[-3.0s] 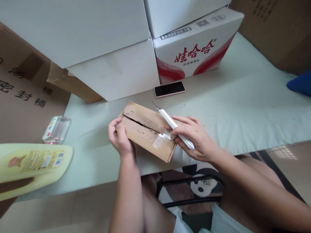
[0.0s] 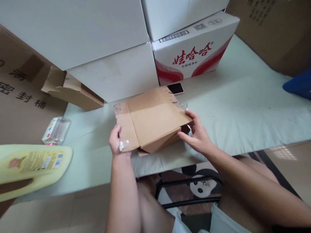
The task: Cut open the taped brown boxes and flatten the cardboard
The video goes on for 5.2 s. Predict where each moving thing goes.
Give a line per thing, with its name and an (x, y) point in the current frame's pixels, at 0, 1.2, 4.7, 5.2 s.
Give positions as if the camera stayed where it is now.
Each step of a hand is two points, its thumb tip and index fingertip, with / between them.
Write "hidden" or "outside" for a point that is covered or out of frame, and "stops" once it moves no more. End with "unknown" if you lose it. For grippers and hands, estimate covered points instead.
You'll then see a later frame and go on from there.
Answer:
small brown cardboard box: (152, 121) (157, 120) (154, 136) (157, 121)
left hand: (119, 124)/(123, 123) (131, 124)/(128, 130) (121, 123)/(119, 122) (120, 123)/(123, 122)
right hand: (177, 133)/(183, 112) (175, 137)/(181, 113) (192, 121)/(191, 121) (186, 122)/(184, 121)

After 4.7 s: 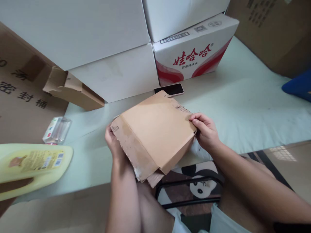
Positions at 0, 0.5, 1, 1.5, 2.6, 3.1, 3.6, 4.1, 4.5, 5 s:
small brown cardboard box: (155, 136) (157, 121) (157, 119) stops
left hand: (122, 123)/(119, 122) (121, 122)/(124, 122) (130, 123)/(127, 120) (130, 123)/(126, 119) (129, 124)/(126, 119) (129, 124)/(127, 121) stops
right hand: (192, 121)/(191, 122) (186, 122)/(184, 121) (183, 124)/(182, 121) (183, 124)/(181, 121) (182, 127)/(179, 120) (182, 127)/(179, 120) (182, 128)/(179, 121) stops

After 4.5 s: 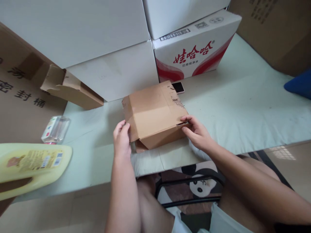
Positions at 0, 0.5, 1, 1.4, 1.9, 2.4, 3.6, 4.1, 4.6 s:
small brown cardboard box: (155, 116) (155, 117) (155, 117) (156, 116) (156, 116) (154, 116) (158, 116) (154, 133) (139, 122)
left hand: (129, 123)/(127, 121) (129, 123)/(127, 122) (131, 123)/(128, 122) (131, 124)/(128, 122) (132, 122)/(127, 121) (125, 123)/(125, 113) (128, 130)/(131, 127) unknown
right hand: (183, 128)/(179, 122) (183, 129)/(180, 122) (183, 129)/(180, 123) (183, 130)/(180, 124) (182, 130)/(181, 124) (182, 128)/(180, 122) (188, 119)/(184, 120) (190, 124)/(187, 124) (186, 120)/(185, 115)

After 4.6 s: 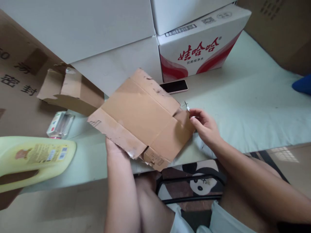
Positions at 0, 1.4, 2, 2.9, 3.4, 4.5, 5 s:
small brown cardboard box: (142, 119) (278, 13) hidden hidden hidden hidden hidden
small brown cardboard box: (74, 93) (74, 93) (74, 93) (128, 129) (155, 128) (152, 103) (161, 115)
left hand: (118, 117)/(124, 118) (113, 125)/(107, 126) (82, 139)/(84, 140) (66, 152)/(70, 149) (93, 126)/(110, 116) (120, 117)/(122, 117) (159, 135)/(156, 137)
right hand: (189, 118)/(188, 112) (260, 61)/(267, 68) (140, 106)/(137, 106) (142, 140)/(142, 143) (191, 141)/(191, 139) (181, 135)/(168, 124) (187, 124)/(182, 117)

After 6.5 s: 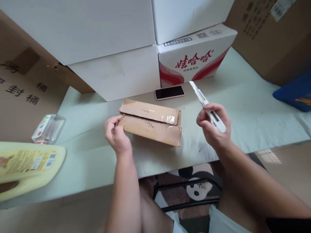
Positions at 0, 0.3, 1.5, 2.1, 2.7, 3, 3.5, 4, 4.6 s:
white utility knife: (209, 109) (209, 127) (211, 136) (204, 134) (207, 132) (213, 133) (228, 118) (211, 113) (194, 119)
left hand: (119, 124)/(121, 120) (114, 124)/(117, 125) (122, 122)/(120, 123) (123, 122)/(120, 123) stops
right hand: (200, 122)/(204, 110) (209, 130)/(202, 131) (206, 135)/(199, 136) (198, 132)/(195, 136) (202, 130)/(199, 134) (206, 130)/(203, 133) (230, 115)/(226, 117) (209, 111)/(207, 110) (188, 130)/(189, 121)

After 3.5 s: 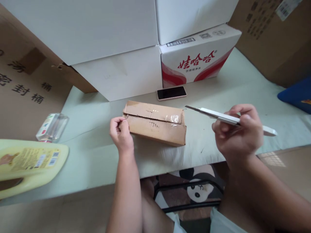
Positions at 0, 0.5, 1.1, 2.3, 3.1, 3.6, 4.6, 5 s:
white utility knife: (231, 120) (214, 114) (196, 120) (194, 123) (188, 120) hidden (182, 112) (182, 112)
small brown cardboard box: (155, 123) (155, 122) (155, 123) (155, 124) (155, 124) (154, 124) (159, 128) (160, 127)
right hand: (234, 116)/(230, 118) (211, 112)/(210, 111) (190, 131)/(191, 122) (188, 134)/(187, 125) (184, 131)/(181, 119) (185, 130)/(180, 119) (183, 152)/(176, 137) (187, 151)/(179, 127)

